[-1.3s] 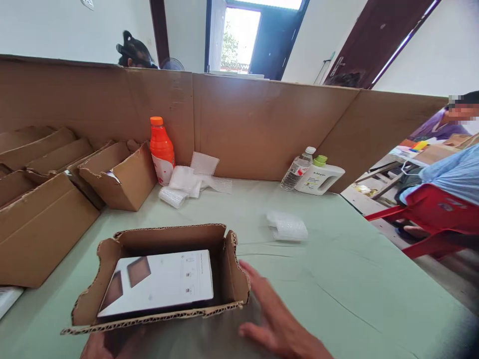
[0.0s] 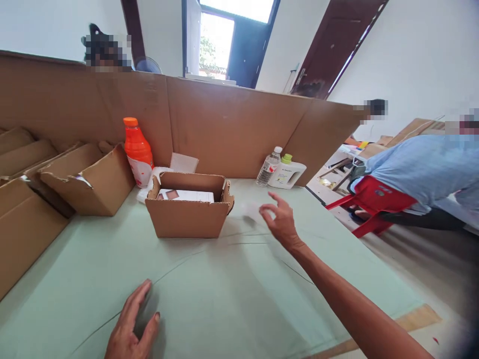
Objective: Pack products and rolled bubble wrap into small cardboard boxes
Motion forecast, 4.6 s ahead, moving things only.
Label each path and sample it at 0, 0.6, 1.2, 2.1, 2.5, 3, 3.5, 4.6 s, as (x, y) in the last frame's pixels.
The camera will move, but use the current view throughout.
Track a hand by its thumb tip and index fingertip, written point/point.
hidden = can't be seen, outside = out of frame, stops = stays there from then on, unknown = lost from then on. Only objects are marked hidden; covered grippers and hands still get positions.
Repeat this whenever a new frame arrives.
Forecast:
curled bubble wrap strip: (254, 213) (247, 276) (244, 292) (242, 294) (244, 296) (244, 312) (236, 302) (221, 191)
left hand: (155, 310)/(149, 285) (198, 334)/(198, 285) (223, 334)/(226, 291) (221, 325)/(229, 293) (220, 330)/(231, 297) (220, 327)/(230, 292) (219, 318)/(203, 282) (163, 218)/(173, 215)
right hand: (262, 209)/(261, 211) (261, 310)/(262, 310) (264, 247)/(256, 241) (263, 339)/(257, 315) (251, 333)/(240, 317) (250, 328)/(240, 311) (246, 320)/(239, 306) (233, 191)/(234, 188)

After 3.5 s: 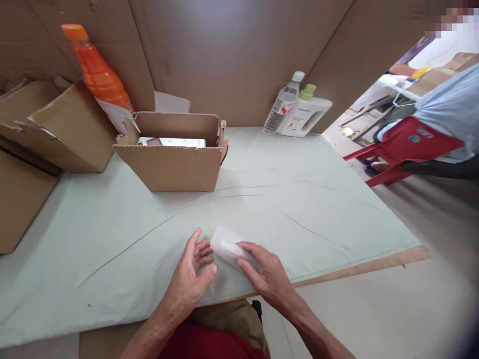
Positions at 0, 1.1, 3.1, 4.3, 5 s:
cardboard box with white product carton: (174, 155) (183, 161) (246, 192) (336, 137) (336, 137)
cardboard box with tissue packs: (60, 130) (60, 130) (60, 130) (60, 130) (54, 143)
curled bubble wrap strip: (229, 245) (216, 133) (289, 201) hidden hidden
left hand: (212, 257)/(199, 229) (138, 166)/(151, 162) (229, 182)/(212, 166) (201, 257)/(211, 239) (21, 151)/(16, 126)
right hand: (239, 258)/(233, 248) (229, 130)/(231, 127) (270, 222)/(309, 190) (296, 179)/(300, 175) unknown

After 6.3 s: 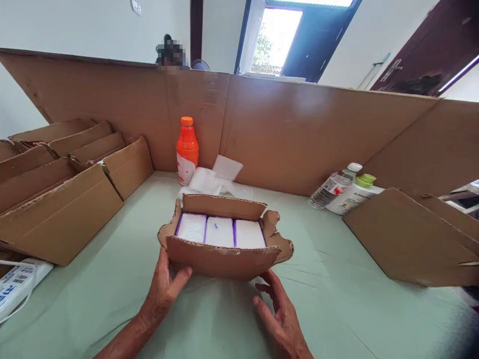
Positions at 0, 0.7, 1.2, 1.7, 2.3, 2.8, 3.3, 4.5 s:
cardboard box with tissue packs: (223, 239) (223, 246) (219, 238) (220, 238) (204, 239) (213, 239) (221, 222) (221, 222)
wide bubble wrap sheet: (228, 169) (228, 169) (226, 169) (234, 158) (326, 315) (354, 325) (362, 330) (248, 333)
left hand: (189, 260)/(179, 236) (183, 264)/(171, 246) (180, 261)/(170, 243) (180, 264)/(168, 245) (181, 265)/(168, 246) (182, 263)/(171, 247) (179, 261)/(168, 238) (173, 242)/(163, 218)
right hand: (260, 293)/(260, 268) (210, 163)/(211, 165) (232, 173)/(230, 173) (247, 159)/(244, 160) (356, 335)/(339, 312) (248, 284)/(248, 264) (277, 272)/(282, 251) (269, 268)/(264, 247)

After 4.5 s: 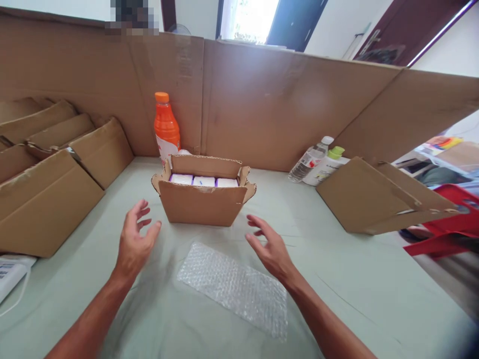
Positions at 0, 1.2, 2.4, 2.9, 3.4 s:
cardboard box with tissue packs: (204, 191) (204, 191) (204, 191) (201, 204) (266, 224)
wide bubble wrap sheet: (234, 287) (226, 276) (206, 188) (202, 192) (264, 212)
left hand: (161, 222)/(148, 202) (161, 272)/(173, 267) (200, 181)/(185, 200) (164, 221)/(150, 200) (217, 235)/(209, 208)
right hand: (250, 235)/(247, 218) (285, 262)/(276, 253) (232, 185)/(234, 196) (241, 221)/(244, 174) (293, 258)/(318, 210)

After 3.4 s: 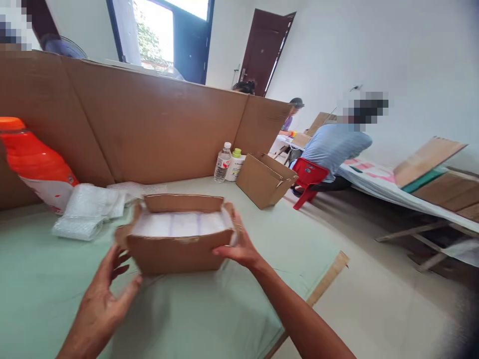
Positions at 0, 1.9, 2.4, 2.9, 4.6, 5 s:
cardboard box with tissue packs: (180, 235) (297, 217) stops
cardboard box with red snack bags: outside outside hidden outside (13, 343) (10, 325)
narrow bubble wrap strip: hidden (130, 194) (130, 194) (130, 194) (165, 211) (161, 235)
left hand: (137, 271)/(123, 242) (121, 350)/(131, 319) unknown

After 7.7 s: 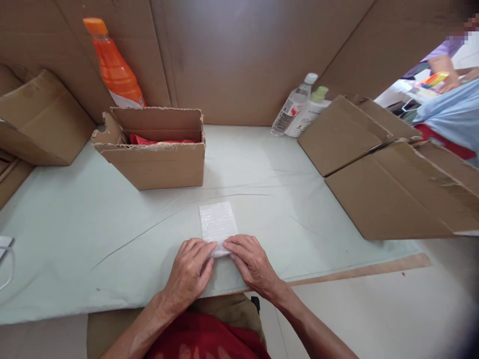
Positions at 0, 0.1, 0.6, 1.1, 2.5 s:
cardboard box with red snack bags: (153, 150) (153, 150) (153, 150) (153, 150) (158, 193)
narrow bubble wrap strip: (219, 227) (218, 233) (215, 240) (204, 234) (66, 174)
left hand: (208, 257)/(219, 244) (207, 253)/(216, 241) (208, 259)/(216, 241) (195, 245)/(184, 223) (125, 227)/(139, 220)
right hand: (234, 251)/(221, 246) (237, 252)/(227, 243) (230, 255)/(221, 249) (221, 246)/(214, 239) (172, 195)/(172, 196)

